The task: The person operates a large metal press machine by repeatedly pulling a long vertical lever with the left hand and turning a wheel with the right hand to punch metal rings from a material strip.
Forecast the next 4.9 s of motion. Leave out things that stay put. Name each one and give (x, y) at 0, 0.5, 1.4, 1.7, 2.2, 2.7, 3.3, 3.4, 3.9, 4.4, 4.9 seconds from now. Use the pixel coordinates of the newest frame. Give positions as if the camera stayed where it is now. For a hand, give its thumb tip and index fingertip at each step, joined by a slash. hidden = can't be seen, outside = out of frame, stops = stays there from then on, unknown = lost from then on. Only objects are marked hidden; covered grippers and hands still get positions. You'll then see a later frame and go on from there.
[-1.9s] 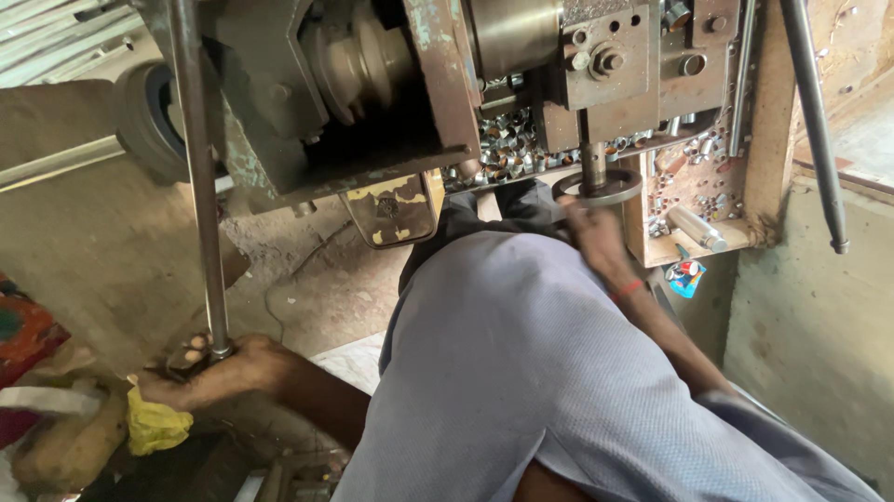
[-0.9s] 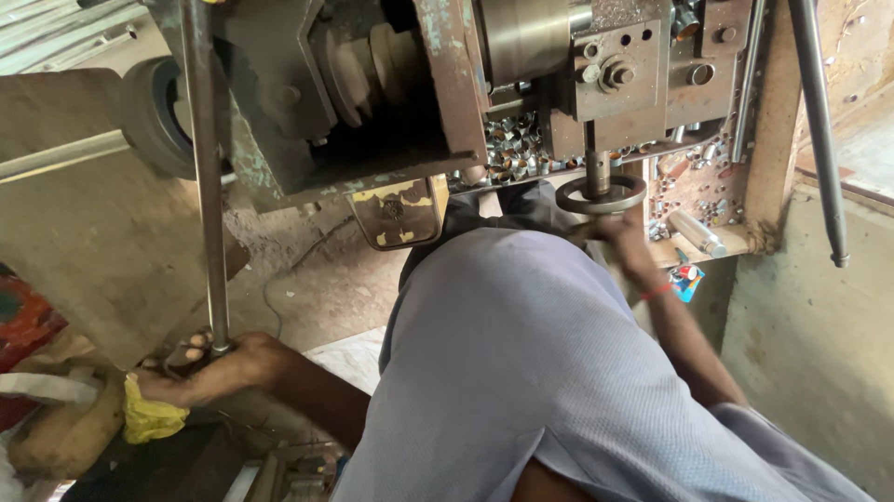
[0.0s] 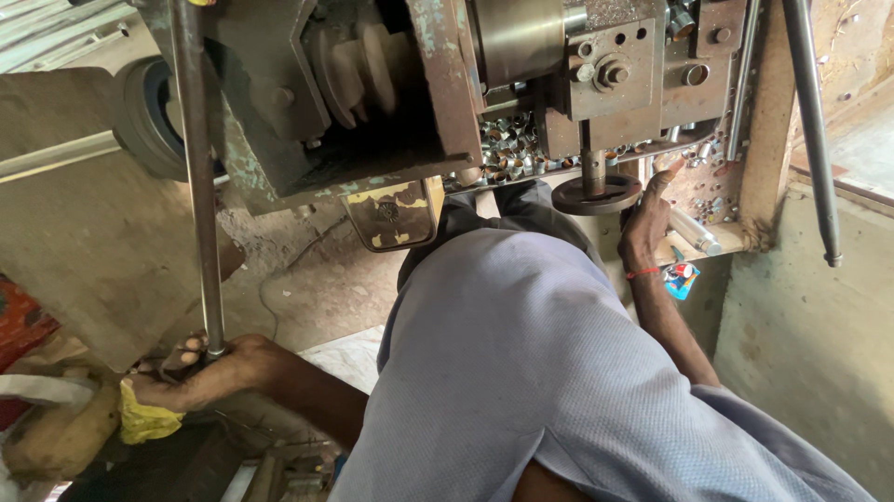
left hand: (138, 390)/(140, 357) (148, 389)/(136, 357) (143, 389)/(130, 358) (144, 388)/(131, 355) (145, 389)/(135, 354) (153, 393)/(138, 357) (158, 391)/(150, 358) (168, 391)/(165, 358) (196, 369)/(142, 366) (146, 391)/(135, 357) (142, 386)/(135, 354)
right hand: (673, 168)/(627, 212) (560, 196)/(562, 197) (589, 208)/(573, 210) (566, 210)/(566, 203) (680, 164)/(633, 210) (629, 181)/(596, 214) (564, 209)/(562, 210) (572, 191)/(558, 188) (602, 200)/(589, 194) (669, 171)/(618, 185) (682, 166)/(633, 182)

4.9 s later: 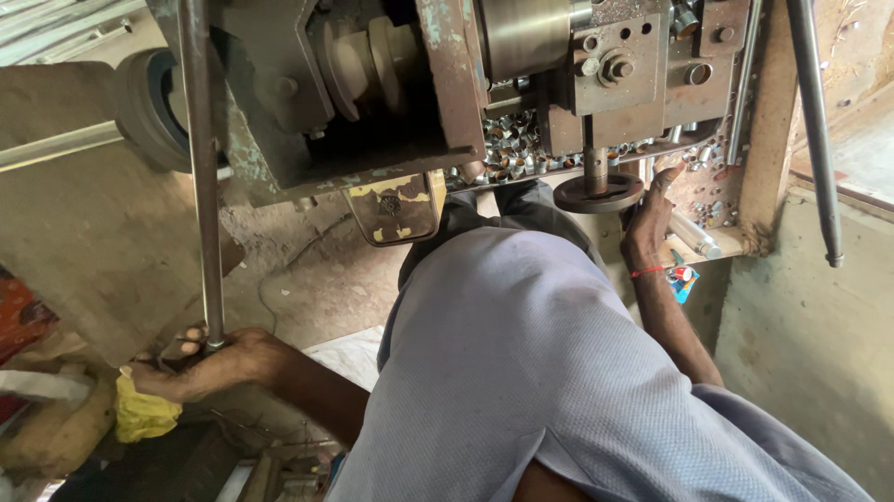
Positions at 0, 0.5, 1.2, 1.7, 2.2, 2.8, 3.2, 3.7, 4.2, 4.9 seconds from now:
left hand: (140, 379)/(133, 347) (139, 375)/(135, 343) (210, 331)/(162, 368) (159, 364)/(131, 356) (166, 360)/(141, 350) (183, 337)/(139, 364) (165, 364)/(134, 355) (205, 340)/(162, 368) (150, 381)/(134, 346) (151, 383)/(136, 348)
right hand: (685, 165)/(635, 181) (633, 185)/(598, 199) (579, 188)/(574, 188) (604, 200)/(591, 191) (678, 168)/(628, 201) (683, 162)/(630, 204) (559, 204)/(556, 209) (573, 204)/(567, 194) (593, 202)/(587, 191) (678, 165)/(620, 187)

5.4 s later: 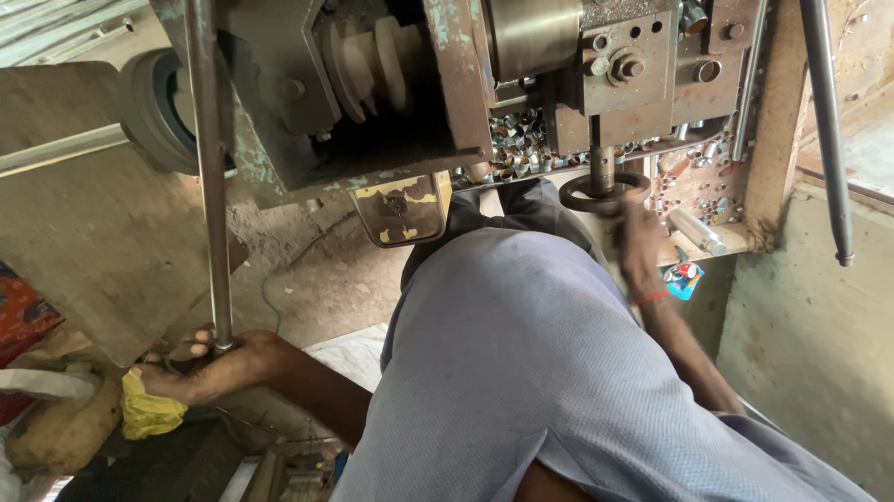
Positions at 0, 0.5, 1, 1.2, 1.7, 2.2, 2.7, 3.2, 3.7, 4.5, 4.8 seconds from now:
left hand: (175, 373)/(141, 355) (172, 369)/(139, 358) (175, 361)/(141, 355) (160, 377)/(147, 349) (153, 382)/(147, 349) (173, 367)/(142, 357) (171, 371)/(141, 358) (195, 355)/(158, 366) (152, 388)/(142, 349) (151, 385)/(138, 346) (170, 371)/(136, 354)
right hand: (619, 190)/(610, 195) (583, 218)/(574, 224) (573, 211)/(568, 208) (609, 195)/(600, 186) (678, 169)/(626, 183) (687, 160)/(628, 198) (568, 195)/(573, 202) (589, 195)/(573, 191) (607, 195)/(593, 190) (681, 162)/(628, 197) (628, 187)/(605, 195)

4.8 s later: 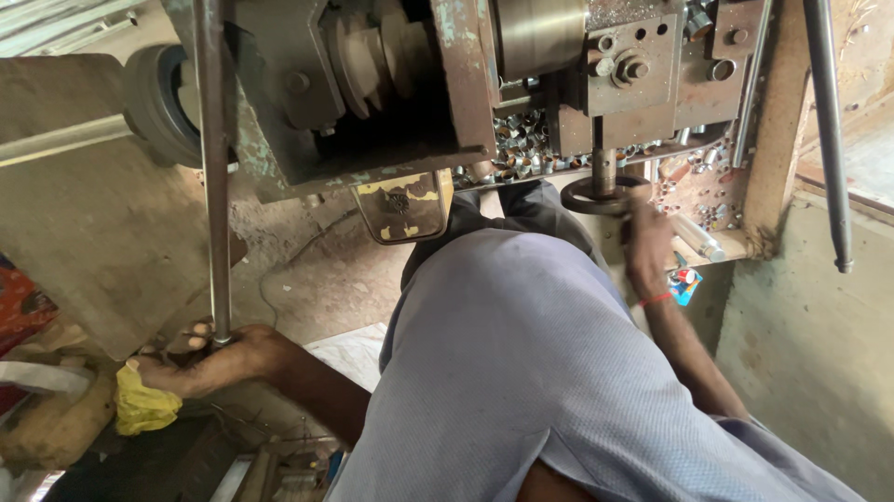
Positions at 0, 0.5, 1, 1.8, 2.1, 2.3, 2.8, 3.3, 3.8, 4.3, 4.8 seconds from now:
left hand: (167, 365)/(133, 346) (157, 371)/(135, 348) (150, 378)/(132, 346) (143, 372)/(145, 338) (145, 378)/(142, 342) (151, 380)/(141, 341) (172, 366)/(135, 353) (151, 378)/(131, 344) (151, 377)/(135, 342) (180, 346)/(142, 355) (173, 354)/(141, 355)
right hand: (630, 190)/(606, 198) (594, 224)/(579, 230) (576, 212)/(565, 212) (687, 167)/(627, 186) (692, 164)/(641, 203) (647, 180)/(621, 217) (604, 215)/(590, 223) (574, 208)/(562, 205) (599, 198)/(587, 204) (684, 170)/(629, 203) (573, 201)/(574, 204)

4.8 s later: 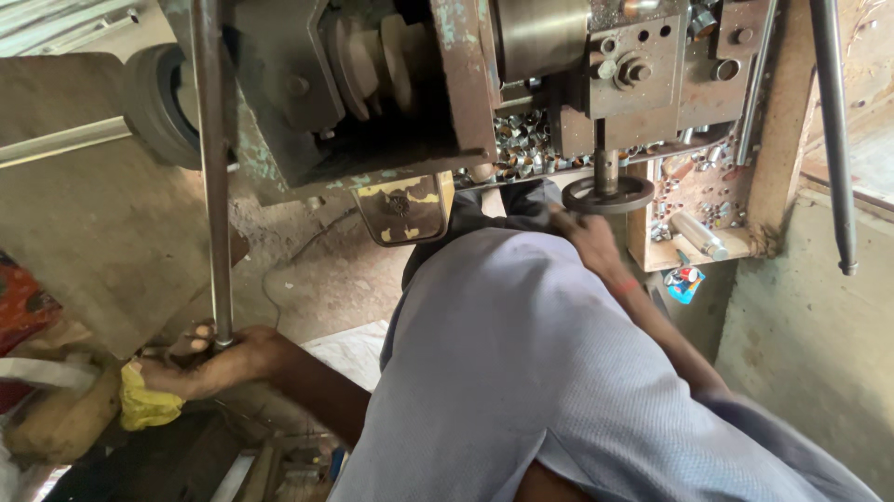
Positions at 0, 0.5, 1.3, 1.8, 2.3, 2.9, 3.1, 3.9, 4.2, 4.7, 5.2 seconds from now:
left hand: (175, 355)/(144, 355) (210, 338)/(162, 369) (150, 375)/(146, 338) (150, 383)/(143, 343) (211, 346)/(156, 353) (194, 354)/(154, 360) (173, 366)/(140, 353) (158, 373)/(146, 342) (183, 355)/(146, 358) (218, 332)/(149, 363) (211, 331)/(161, 367)
right hand: (576, 201)/(576, 204) (578, 209)/(568, 206) (595, 203)/(583, 205) (686, 169)/(631, 203) (582, 203)/(577, 211) (580, 189)/(571, 183) (585, 206)/(575, 204) (683, 175)/(630, 187) (687, 168)/(642, 205) (567, 199)/(569, 204) (576, 197)/(566, 190)

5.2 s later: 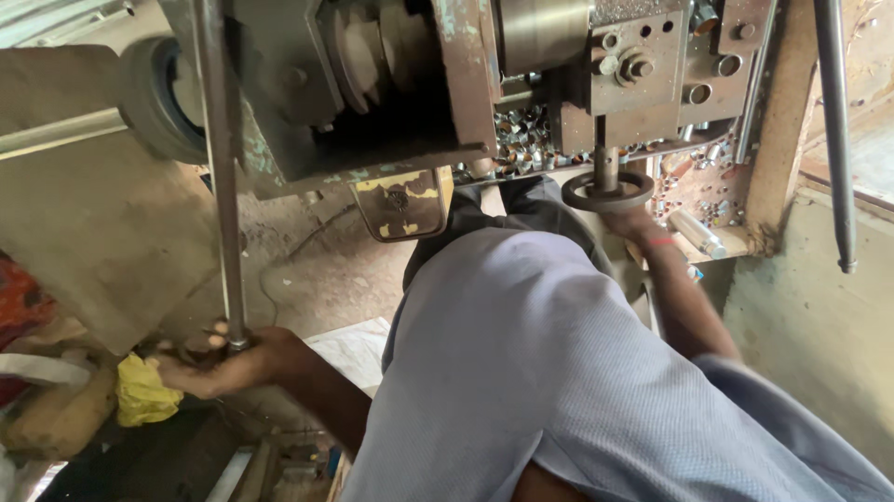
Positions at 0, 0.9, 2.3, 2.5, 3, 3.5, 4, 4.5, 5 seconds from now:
left hand: (207, 326)/(157, 362) (150, 380)/(135, 339) (207, 331)/(158, 362) (172, 359)/(149, 343) (157, 372)/(137, 338) (154, 374)/(149, 337) (154, 375)/(148, 337) (152, 374)/(138, 337) (171, 365)/(141, 345)
right hand: (576, 194)/(565, 187) (657, 182)/(619, 184) (576, 207)/(563, 201) (581, 192)/(563, 184) (589, 202)/(581, 195) (689, 164)/(636, 200) (652, 176)/(616, 213) (597, 224)/(579, 212) (575, 210)/(563, 208)

